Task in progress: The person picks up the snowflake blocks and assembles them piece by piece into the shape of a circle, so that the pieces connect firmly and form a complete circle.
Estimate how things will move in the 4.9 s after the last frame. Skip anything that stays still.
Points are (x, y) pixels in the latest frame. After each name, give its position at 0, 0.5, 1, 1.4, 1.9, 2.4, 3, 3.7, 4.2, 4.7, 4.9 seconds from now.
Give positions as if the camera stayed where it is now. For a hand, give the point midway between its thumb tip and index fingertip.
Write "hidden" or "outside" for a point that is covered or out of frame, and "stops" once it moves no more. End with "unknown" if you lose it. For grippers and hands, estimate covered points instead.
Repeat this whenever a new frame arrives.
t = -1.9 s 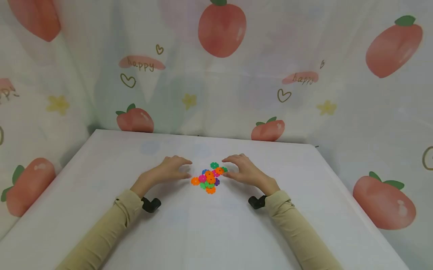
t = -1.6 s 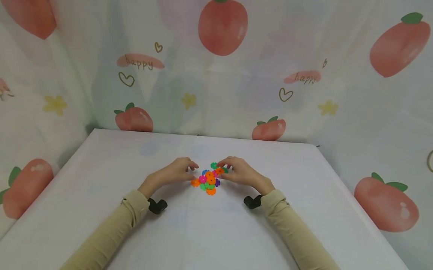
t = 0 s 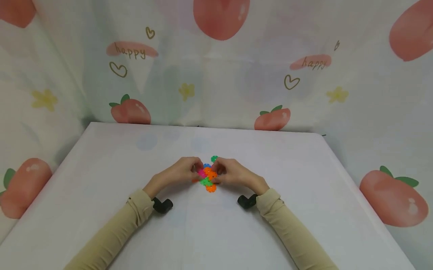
pink snowflake block: (202, 174) (200, 171) (201, 163) (204, 160) (205, 160) (204, 162) (204, 165) (201, 167) (194, 166) stops
orange snowflake block: (212, 175) (214, 170) (214, 163) (213, 158) (211, 159) (211, 161) (210, 164) (207, 166) (200, 160) stops
left hand: (210, 174) (208, 170) (207, 165) (211, 161) (211, 162) (210, 163) (210, 166) (213, 163) (207, 159) stops
right hand: (220, 177) (222, 170) (222, 164) (221, 157) (220, 157) (219, 160) (217, 163) (216, 159) (221, 164) (218, 172) (218, 173)

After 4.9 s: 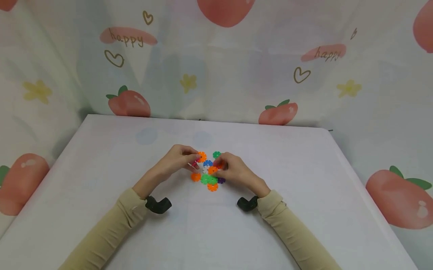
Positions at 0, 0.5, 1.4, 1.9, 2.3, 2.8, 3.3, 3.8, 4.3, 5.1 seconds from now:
pink snowflake block: (196, 162) (197, 166) (200, 166) (200, 167) (200, 168) (200, 172) (194, 176) (193, 160) (189, 161) (188, 161)
orange snowflake block: (202, 157) (204, 159) (205, 160) (206, 160) (206, 162) (205, 168) (196, 173) (193, 155) (189, 156) (188, 155)
orange snowflake block: (212, 170) (215, 166) (215, 157) (215, 159) (213, 161) (211, 163) (202, 170) (196, 152) (192, 151) (193, 149)
left hand: (208, 156) (210, 158) (211, 160) (211, 160) (212, 162) (218, 163) (215, 164) (210, 145) (204, 145) (204, 148)
right hand: (222, 170) (223, 168) (224, 160) (225, 161) (224, 162) (222, 162) (218, 163) (213, 163) (214, 161) (214, 164)

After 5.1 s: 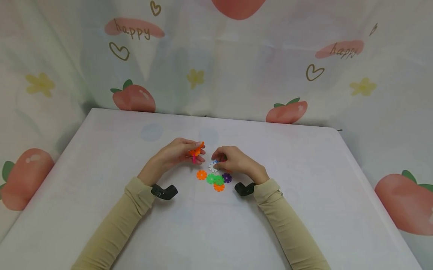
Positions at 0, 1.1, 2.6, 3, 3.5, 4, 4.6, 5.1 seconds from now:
pink snowflake block: (194, 160) (196, 161) (190, 163) (190, 162) (188, 164) stops
orange snowflake block: (194, 153) (200, 156) (196, 162) (196, 160) (193, 160) stops
orange snowflake block: (200, 148) (206, 150) (205, 156) (205, 156) (201, 156) (197, 154) stops
white snowflake block: (213, 167) (214, 147) (211, 153) (211, 152) (209, 152) (203, 149) stops
orange snowflake block: (202, 175) (202, 175) (202, 175) (202, 175) (202, 175) (202, 175) (201, 175) (207, 164)
left hand: (210, 146) (215, 150) (214, 158) (216, 155) (215, 152) (211, 149) stops
right hand: (221, 163) (224, 143) (219, 152) (219, 150) (218, 147) (214, 163) (210, 174) (216, 167)

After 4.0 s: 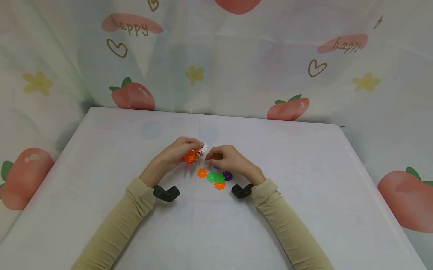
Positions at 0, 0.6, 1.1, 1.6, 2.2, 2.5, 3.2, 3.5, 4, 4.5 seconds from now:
orange snowflake block: (202, 173) (202, 173) (207, 163) (211, 152) (210, 148) stops
right hand: (215, 161) (211, 172) (216, 166) (221, 153) (220, 151) stops

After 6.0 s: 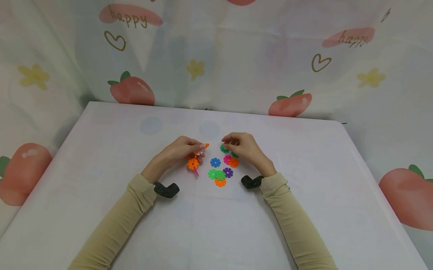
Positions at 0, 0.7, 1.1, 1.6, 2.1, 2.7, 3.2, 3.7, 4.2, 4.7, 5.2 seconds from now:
pink snowflake block: (196, 173) (195, 174) (195, 173) (195, 173) (196, 173) (195, 171) (193, 171) (193, 172) (191, 172) (206, 185) (208, 177)
orange snowflake block: (193, 164) (192, 165) (192, 164) (192, 164) (193, 164) (192, 162) (192, 162) (191, 162) (191, 162) (201, 177) (201, 173)
orange snowflake block: (196, 157) (195, 157) (196, 156) (196, 156) (196, 157) (196, 155) (197, 155) (196, 154) (196, 155) (202, 169) (199, 166)
green snowflake block: (225, 149) (226, 148) (225, 147) (220, 144) (215, 143) (215, 142) (215, 142) (215, 142) (214, 144) (212, 149) (204, 144)
right hand: (231, 144) (233, 148) (231, 148) (227, 144) (223, 143) (224, 140) (225, 140) (224, 140) (224, 142) (220, 144) (222, 153)

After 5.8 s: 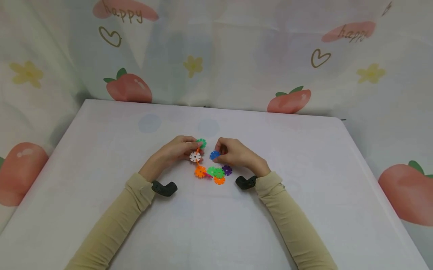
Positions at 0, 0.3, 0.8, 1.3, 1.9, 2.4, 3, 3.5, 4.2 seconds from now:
pink snowflake block: (208, 176) (207, 175) (208, 176) (203, 181) (201, 181) (200, 181) (198, 181) (203, 183) (205, 183)
orange snowflake block: (200, 172) (200, 172) (200, 173) (195, 175) (194, 176) (192, 175) (191, 175) (195, 177) (197, 178)
blue snowflake block: (214, 155) (215, 147) (210, 142) (208, 143) (207, 145) (207, 145) (206, 143) stops
right hand: (223, 157) (222, 153) (221, 144) (219, 145) (218, 145) (217, 145) (217, 143) (216, 145) (229, 147)

